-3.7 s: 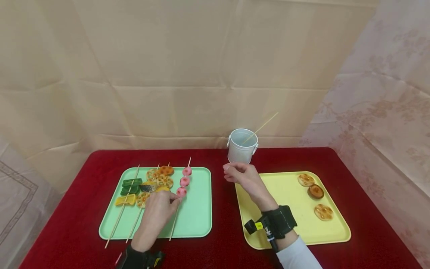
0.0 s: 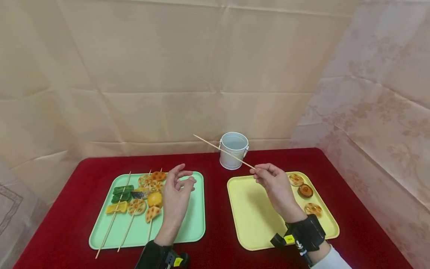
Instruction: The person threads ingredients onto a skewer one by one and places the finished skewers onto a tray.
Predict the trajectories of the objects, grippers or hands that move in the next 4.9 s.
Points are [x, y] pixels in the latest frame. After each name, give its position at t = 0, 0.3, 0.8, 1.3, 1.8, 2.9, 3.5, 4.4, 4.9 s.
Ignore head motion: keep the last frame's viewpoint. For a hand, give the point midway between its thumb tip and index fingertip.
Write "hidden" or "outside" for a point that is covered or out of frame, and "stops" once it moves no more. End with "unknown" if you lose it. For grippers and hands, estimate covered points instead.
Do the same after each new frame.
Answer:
bamboo skewer: [226, 152] [208, 162] [191, 172] [189, 173] [191, 166] [199, 179] [199, 180] [202, 182] [207, 187]
lotus root slice: [296, 179] [296, 179] [296, 179] [296, 179] [296, 179] [295, 178] [295, 174] [265, 166] [248, 164]
left hand: [189, 170] [191, 172] [201, 177] [203, 179] [198, 181] [195, 192] [195, 193] [197, 196] [200, 199]
right hand: [256, 168] [241, 180] [224, 189] [220, 192] [244, 180] [294, 181] [294, 176] [263, 165] [250, 160]

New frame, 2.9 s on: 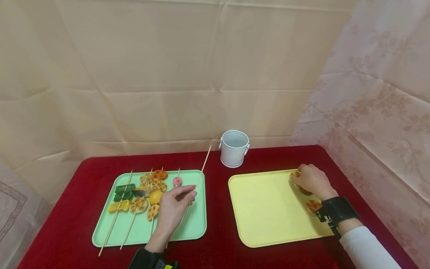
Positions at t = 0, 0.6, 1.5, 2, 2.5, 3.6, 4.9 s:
bamboo skewer: [200, 177] [200, 178] [202, 180] [208, 185] [214, 192] [215, 193] [213, 189]
lotus root slice: [296, 176] [296, 171] [265, 164] [248, 162] [242, 163] [231, 171] [216, 184]
left hand: [196, 190] [196, 191] [198, 194] [202, 198] [205, 202] stops
right hand: [295, 179] [295, 174] [263, 163] [251, 158] [246, 159] [235, 167] [222, 180]

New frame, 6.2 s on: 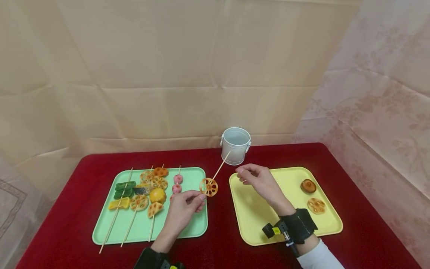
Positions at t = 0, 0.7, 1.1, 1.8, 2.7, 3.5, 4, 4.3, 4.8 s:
brown mushroom cap: [308, 186] [308, 186] [308, 186] [307, 180] [257, 163] [237, 159] [238, 158] [237, 158] [235, 160]
right hand: [239, 171] [297, 171] [308, 180] [304, 181] [255, 162] [240, 156] [241, 155] [240, 155] [237, 156]

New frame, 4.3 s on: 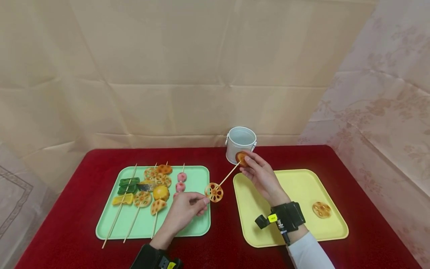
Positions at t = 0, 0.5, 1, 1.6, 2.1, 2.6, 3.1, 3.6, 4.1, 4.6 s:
brown mushroom cap: [243, 158] [240, 160] [233, 163] [225, 170] [221, 174] [221, 175] [219, 173] stops
right hand: [244, 155] [241, 156] [236, 161] [227, 169] [222, 172] [232, 166] [253, 166] [285, 173] [307, 186] [312, 199]

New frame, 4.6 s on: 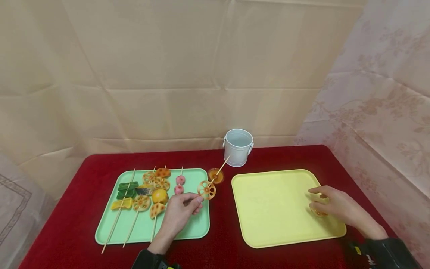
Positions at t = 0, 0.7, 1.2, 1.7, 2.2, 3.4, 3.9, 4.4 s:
bamboo skewer: [212, 183] [212, 182] [211, 182] [212, 183] [211, 183] [219, 188] stops
brown mushroom cap: [216, 176] [216, 176] [215, 176] [216, 176] [216, 176] [223, 182] stops
lotus root slice: [318, 209] [319, 206] [307, 192] [281, 177] [263, 169] [245, 158] [242, 159] [230, 168]
right hand: [310, 198] [315, 208] [301, 191] [276, 176] [260, 168] [248, 154] [244, 156] [232, 166]

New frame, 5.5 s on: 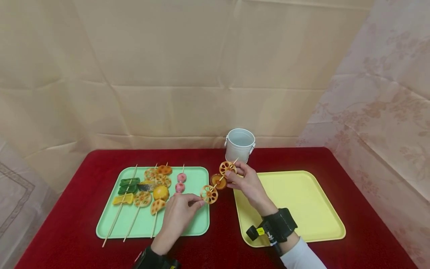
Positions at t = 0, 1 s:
bamboo skewer: [215, 186] [190, 204]
lotus root slice: [209, 194] [191, 202]
brown mushroom cap: [218, 182] [195, 188]
lotus root slice: [228, 170] [200, 176]
left hand: [205, 202] [190, 212]

